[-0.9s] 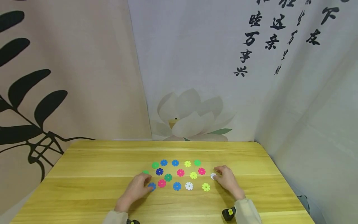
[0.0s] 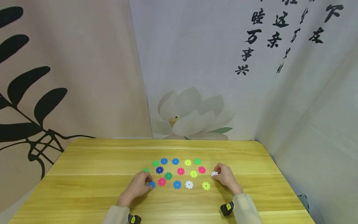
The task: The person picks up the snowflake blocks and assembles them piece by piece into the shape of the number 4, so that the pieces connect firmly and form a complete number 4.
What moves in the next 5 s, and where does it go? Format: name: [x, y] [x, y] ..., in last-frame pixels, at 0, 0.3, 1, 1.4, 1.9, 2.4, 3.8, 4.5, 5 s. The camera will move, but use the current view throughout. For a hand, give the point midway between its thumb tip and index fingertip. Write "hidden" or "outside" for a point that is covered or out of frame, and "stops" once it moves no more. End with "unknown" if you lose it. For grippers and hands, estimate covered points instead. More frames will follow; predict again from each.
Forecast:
blue snowflake block: [152, 185] [152, 185] [153, 183] [161, 179] [168, 177] [173, 176] [168, 171] stops
white snowflake block: [215, 174] [215, 176] [208, 179] [194, 178] [184, 177] [181, 176] [174, 171] stops
left hand: [149, 185] [150, 185] [150, 183] [159, 178] [166, 176] [170, 177] [166, 172] stops
right hand: [210, 174] [211, 174] [204, 177] [191, 175] [182, 174] [179, 173] [192, 172] [201, 184] [202, 185]

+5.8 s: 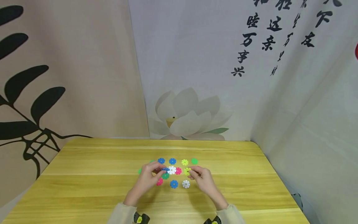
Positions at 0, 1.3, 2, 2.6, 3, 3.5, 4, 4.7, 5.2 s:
blue snowflake block: [166, 169] [167, 170] [167, 169] [166, 167] [166, 164] [166, 160] [162, 159] [154, 159] [150, 156]
white snowflake block: [172, 170] [173, 171] [173, 169] [173, 167] [173, 164] [172, 161] [169, 161] [161, 160] [157, 158]
yellow snowflake block: [187, 171] [181, 169] [180, 166] [179, 166] [179, 164] [179, 162] [176, 161] [168, 160] [164, 159]
left hand: [163, 171] [164, 171] [164, 170] [165, 168] [164, 163] [160, 161] [170, 166] [164, 163] [159, 162]
right hand: [185, 170] [179, 169] [178, 168] [177, 168] [178, 165] [179, 163] [176, 162] [183, 160] [195, 166]

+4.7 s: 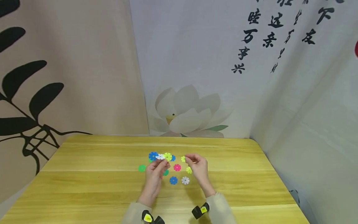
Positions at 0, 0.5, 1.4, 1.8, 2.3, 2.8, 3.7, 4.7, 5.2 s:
blue snowflake block: [153, 156] [150, 153] [148, 155] [149, 154] [150, 155] [153, 156] [152, 161] [148, 157] [145, 156]
white snowflake block: [161, 157] [157, 155] [156, 155] [157, 155] [158, 156] [160, 157] [160, 161] [156, 157] [153, 156]
yellow snowflake block: [167, 157] [164, 156] [163, 155] [164, 155] [165, 156] [168, 157] [167, 160] [163, 155] [160, 154]
pink snowflake block: [198, 166] [198, 166] [200, 164] [192, 164] [178, 161] [175, 159] [173, 161] [170, 157] [167, 155]
right hand: [182, 157] [194, 163] [194, 166] [189, 164] [176, 163] [174, 162] [171, 162] [175, 159] [187, 167]

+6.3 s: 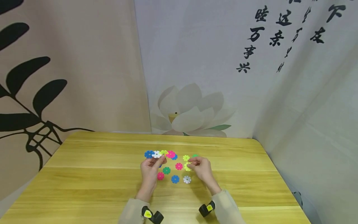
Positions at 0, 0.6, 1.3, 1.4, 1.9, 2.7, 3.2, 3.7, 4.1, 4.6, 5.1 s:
yellow snowflake block: [188, 166] [182, 155] [181, 156] [180, 155] [181, 156] [181, 157] [179, 157] [177, 160] [177, 159] [180, 158] [180, 155]
right hand: [185, 163] [181, 155] [180, 157] [179, 157] [179, 157] [179, 159] [178, 158] [175, 160] [175, 160] [177, 159] [178, 156]

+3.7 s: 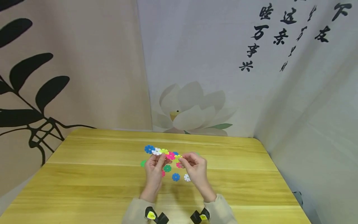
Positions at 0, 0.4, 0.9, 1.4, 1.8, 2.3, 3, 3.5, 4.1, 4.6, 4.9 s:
blue snowflake block: [149, 149] [149, 151] [153, 147] [151, 151] [150, 154] [152, 157] [149, 153] [149, 150] [147, 149] [138, 149] [134, 149]
white snowflake block: [157, 151] [157, 153] [161, 150] [159, 151] [158, 154] [160, 156] [157, 154] [157, 151] [154, 150] [145, 149] [142, 149]
yellow snowflake block: [164, 152] [165, 153] [168, 150] [167, 150] [166, 151] [166, 153] [164, 152] [165, 149] [161, 149] [152, 149] [149, 148]
pink snowflake block: [171, 156] [171, 156] [174, 155] [174, 153] [173, 154] [174, 155] [172, 154] [172, 152] [169, 151] [160, 149] [157, 149]
yellow snowflake block: [178, 158] [178, 158] [181, 156] [181, 154] [180, 153] [181, 153] [178, 153] [179, 151] [176, 151] [167, 149] [164, 148]
left hand: [162, 153] [163, 154] [167, 153] [166, 154] [166, 154] [168, 155] [166, 154] [165, 153] [172, 153] [163, 152] [160, 150]
right hand: [176, 158] [176, 159] [178, 157] [179, 154] [179, 153] [179, 153] [176, 153] [179, 150] [176, 149] [180, 152] [183, 168]

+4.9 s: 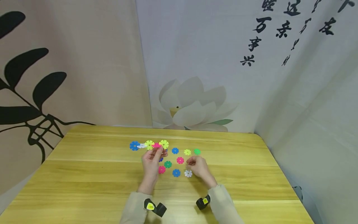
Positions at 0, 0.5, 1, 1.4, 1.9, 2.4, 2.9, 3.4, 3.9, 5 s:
blue snowflake block: [134, 146] [135, 146] [135, 146] [136, 145] [138, 146] [139, 148] [138, 151] [137, 145] [126, 145] [127, 145]
white snowflake block: [142, 146] [143, 146] [143, 146] [143, 146] [146, 147] [147, 148] [147, 151] [145, 146] [135, 145] [135, 145]
yellow snowflake block: [149, 145] [150, 145] [150, 145] [150, 145] [154, 147] [155, 148] [155, 151] [153, 147] [142, 145] [143, 145]
pink snowflake block: [157, 146] [157, 146] [158, 146] [158, 146] [161, 148] [162, 149] [162, 152] [160, 149] [150, 146] [151, 145]
yellow snowflake block: [164, 144] [164, 144] [165, 144] [165, 145] [169, 148] [169, 149] [169, 151] [167, 148] [157, 144] [158, 144]
white snowflake block: [189, 174] [188, 172] [189, 174] [185, 168] [179, 151] [175, 151] [175, 153] [172, 151] [164, 147] [164, 147]
left hand: [160, 147] [160, 148] [161, 147] [161, 148] [164, 151] [164, 152] [164, 154] [164, 152] [156, 147] [156, 146]
right hand: [183, 164] [184, 173] [185, 174] [183, 166] [176, 152] [173, 151] [172, 153] [169, 151] [170, 164] [174, 169]

